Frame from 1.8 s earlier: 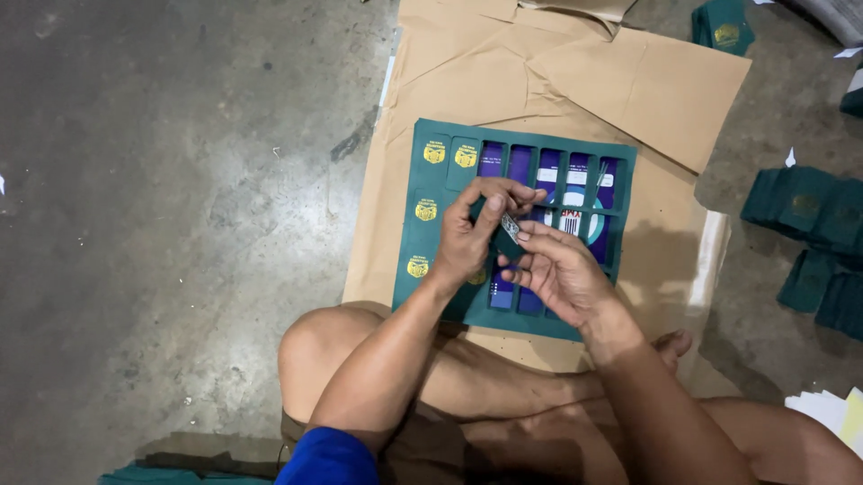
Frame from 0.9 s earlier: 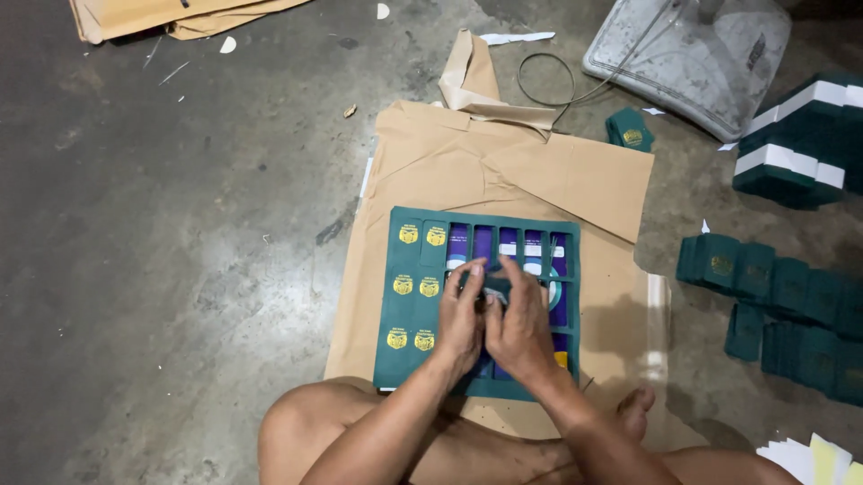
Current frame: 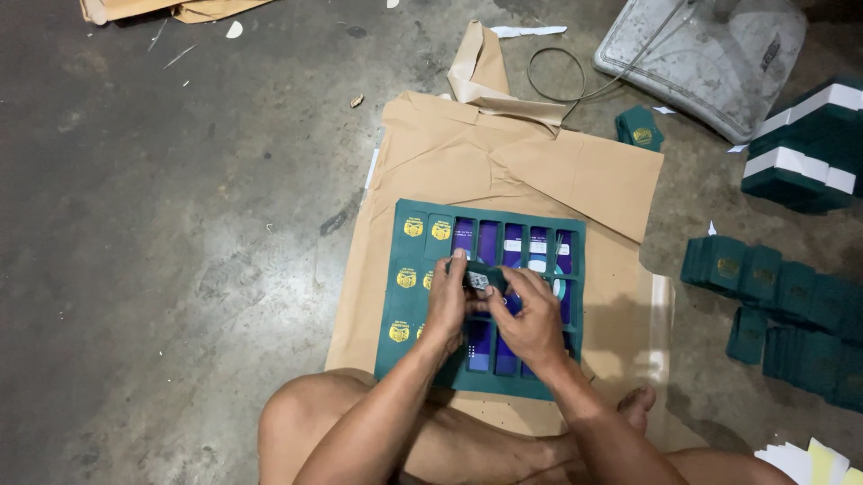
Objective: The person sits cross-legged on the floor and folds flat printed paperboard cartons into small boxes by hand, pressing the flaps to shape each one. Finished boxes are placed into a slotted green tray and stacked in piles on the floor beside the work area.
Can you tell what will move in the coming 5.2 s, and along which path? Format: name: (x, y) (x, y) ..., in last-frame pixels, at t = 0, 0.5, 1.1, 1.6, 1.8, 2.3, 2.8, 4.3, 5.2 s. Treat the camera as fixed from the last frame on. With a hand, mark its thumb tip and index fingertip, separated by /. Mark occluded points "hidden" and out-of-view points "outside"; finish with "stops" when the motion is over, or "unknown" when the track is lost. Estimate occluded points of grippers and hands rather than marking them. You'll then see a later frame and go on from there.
left hand: (458, 251)/(468, 262) (459, 254)/(467, 271) (457, 255)/(472, 271) (458, 267)/(477, 277) (458, 269)/(478, 279) (460, 260)/(469, 279) (462, 258)/(474, 277) (467, 262)/(475, 277) (457, 262)/(466, 273)
right hand: (492, 288)/(501, 268) (492, 301)/(496, 284) (507, 282)/(499, 289) (511, 286)/(503, 294) (513, 285)/(508, 283) (509, 284)/(505, 286) (509, 288)/(503, 280) (517, 274)/(524, 258) (530, 268)/(519, 268)

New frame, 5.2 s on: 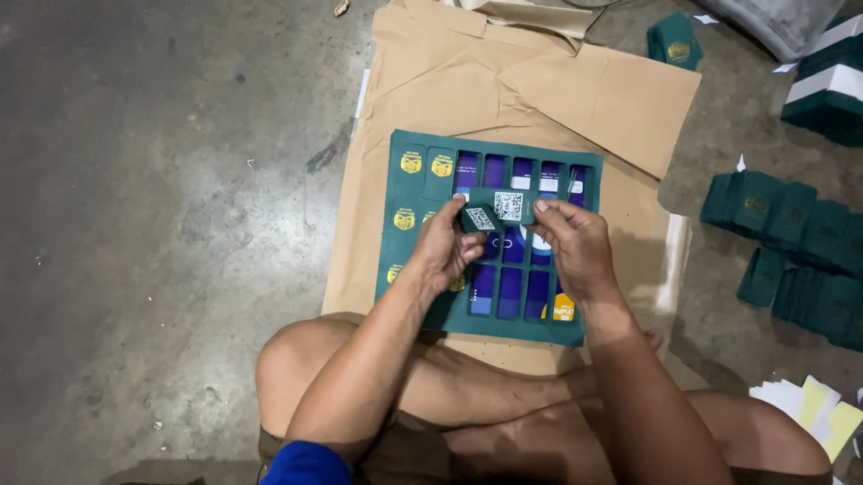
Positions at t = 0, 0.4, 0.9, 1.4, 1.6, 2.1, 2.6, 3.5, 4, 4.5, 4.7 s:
stack of green printed tags: (480, 218) (479, 216) (485, 212) (489, 210) (488, 206) (493, 188) (472, 196) (472, 192) (463, 212) (467, 205) (467, 204)
green tag with QR code: (503, 206) (517, 195) (568, 153) (581, 157) (614, 188) outside outside hidden hidden hidden hidden
left hand: (462, 197)/(472, 209) (459, 194)/(466, 209) (455, 193)/(463, 210) (461, 190)/(467, 206) (467, 190)/(469, 203) (475, 176)/(487, 190) (500, 174)/(498, 189) (450, 177)/(443, 197) (437, 185)/(456, 195) (439, 180)/(460, 191) (439, 179)/(461, 188)
right hand: (544, 205)/(532, 204) (549, 203)/(542, 196) (573, 195)/(576, 194) (584, 196)/(587, 194) (632, 216)/(633, 216) outside outside outside (676, 66)/(684, 53) (638, 51)/(709, 3) (650, 56)/(705, 14)

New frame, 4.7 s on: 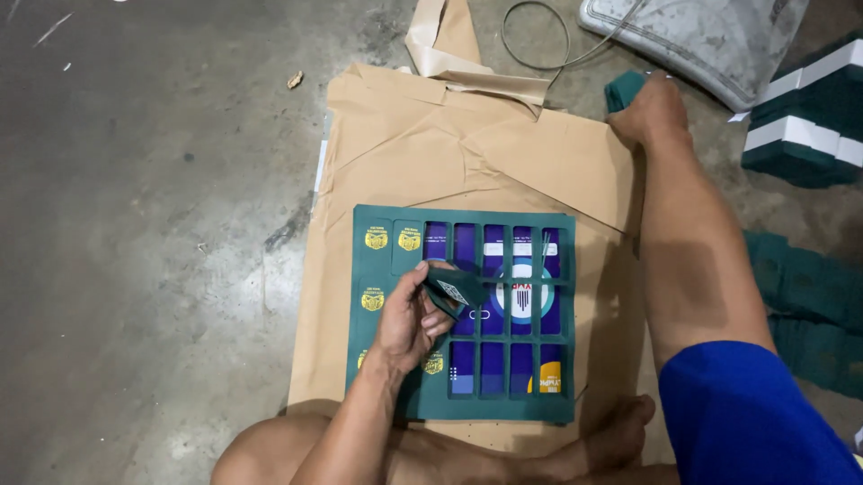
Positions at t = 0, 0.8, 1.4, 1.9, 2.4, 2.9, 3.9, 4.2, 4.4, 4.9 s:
stack of green printed tags: (454, 290) (451, 294) (450, 292) (451, 290) (450, 289) (448, 281) (467, 330) (465, 335) (467, 334) (455, 316)
green tag with QR code: hidden hidden hidden hidden hidden (683, 74) (494, 298) (492, 300) (490, 299) (490, 289)
left hand: (423, 264)/(448, 273) (418, 267)/(444, 276) (420, 264)/(445, 273) (418, 262)/(442, 270) (419, 263)/(442, 272) (417, 254)/(440, 265) (466, 292)/(477, 295) (464, 293)/(475, 295) (465, 295)/(472, 297) (446, 279)/(457, 286)
right hand: (609, 121)/(654, 83) (636, 112)/(652, 91) (645, 108)/(650, 104) (641, 117)/(649, 105) (656, 108)/(659, 96) (702, 92)/(714, 71) (510, 320)/(505, 302) (508, 317)/(503, 296) (506, 316)/(502, 295) (511, 311)/(507, 284)

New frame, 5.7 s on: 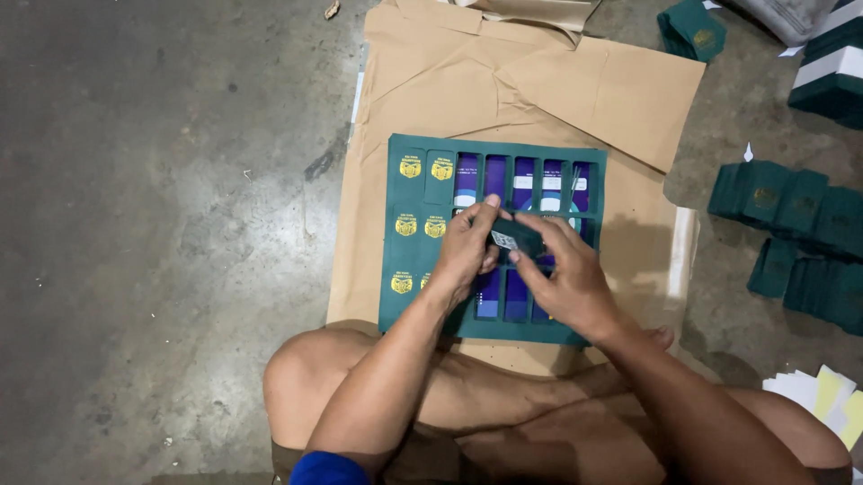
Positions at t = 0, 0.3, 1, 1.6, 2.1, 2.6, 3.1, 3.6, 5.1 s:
stack of green printed tags: (514, 237) (521, 233) (507, 233) (513, 235) (504, 243) (500, 246) (499, 246) (532, 251) (630, 246)
left hand: (492, 201)/(507, 223) (500, 208)/(503, 206) (481, 200)/(497, 214) (480, 209)/(498, 234) (482, 211)/(507, 222) (484, 214)/(510, 225) (483, 212)/(506, 223) (514, 219)/(515, 221) (574, 301)/(559, 186)
right hand: (512, 259)/(521, 212) (524, 246)/(529, 211) (524, 235)/(522, 224) (549, 229)/(543, 234) (552, 238)/(545, 237) (557, 240)/(552, 237) (557, 237)/(552, 238) (521, 270)/(528, 254) (623, 274)/(646, 275)

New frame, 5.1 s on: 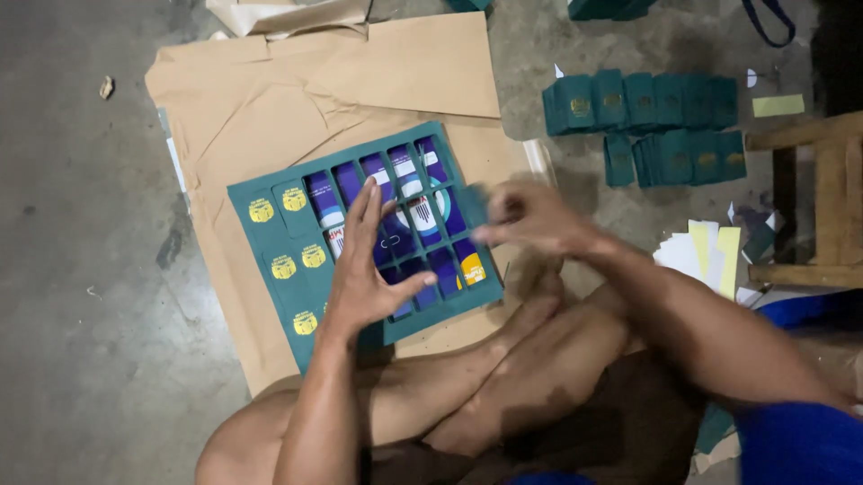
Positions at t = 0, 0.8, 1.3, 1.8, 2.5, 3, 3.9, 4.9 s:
stack of green printed tags: (473, 210) (634, 154) (632, 156) (631, 157) (620, 159) (603, 166) (596, 168) (596, 168)
stack of green printed tags: (350, 316) (350, 316) (350, 316) (350, 316) (350, 316) (350, 316) (315, 311) (329, 300)
left hand: (440, 284)/(375, 187) (435, 267)/(404, 195) (432, 268)/(407, 199) (431, 271)/(409, 203) (396, 244)/(372, 200) (238, 262)/(226, 245) (258, 278)/(263, 274) (266, 276)/(268, 276)
right hand: (483, 236)/(502, 227) (625, 173)/(644, 167) (622, 175)/(645, 163) (617, 178)/(644, 161) (607, 186)/(638, 156) (590, 180)/(607, 161) (328, 308)/(333, 297) (336, 265)/(335, 272)

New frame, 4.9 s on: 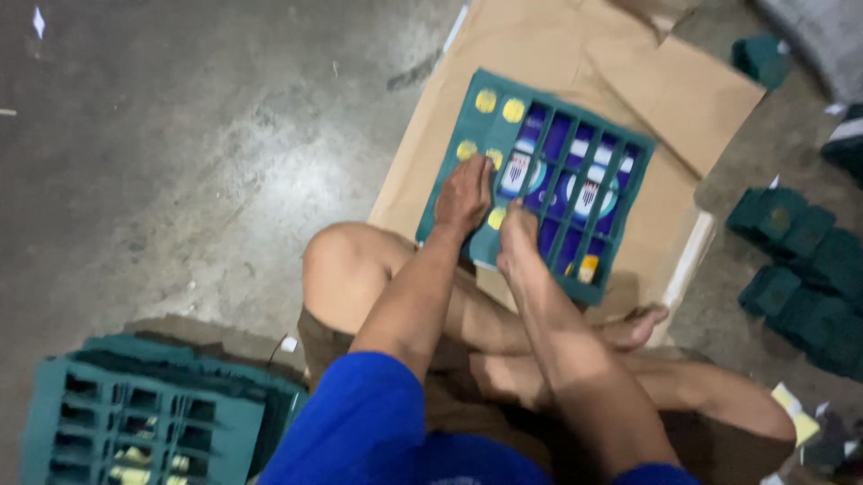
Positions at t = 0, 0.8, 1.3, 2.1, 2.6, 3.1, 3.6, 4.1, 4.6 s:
stack of green printed tags: (498, 218) (503, 217) (522, 216) (517, 229) (575, 313) (585, 344) (629, 393) (590, 356) (601, 314)
left hand: (487, 161)/(486, 163) (483, 166)/(490, 156) (527, 205)/(500, 205) (513, 203)/(514, 201) (563, 281)/(565, 257) (566, 292)/(578, 252) (573, 251)/(577, 238) (583, 262)/(565, 236) (595, 240)/(590, 232)
right hand: (516, 198)/(504, 205) (518, 199)/(502, 206) (520, 191)/(512, 199) (531, 202)/(522, 212) (561, 282)/(584, 255) (582, 309)/(594, 286) (640, 329)/(662, 313) (595, 338)/(615, 320) (582, 298)/(615, 271)

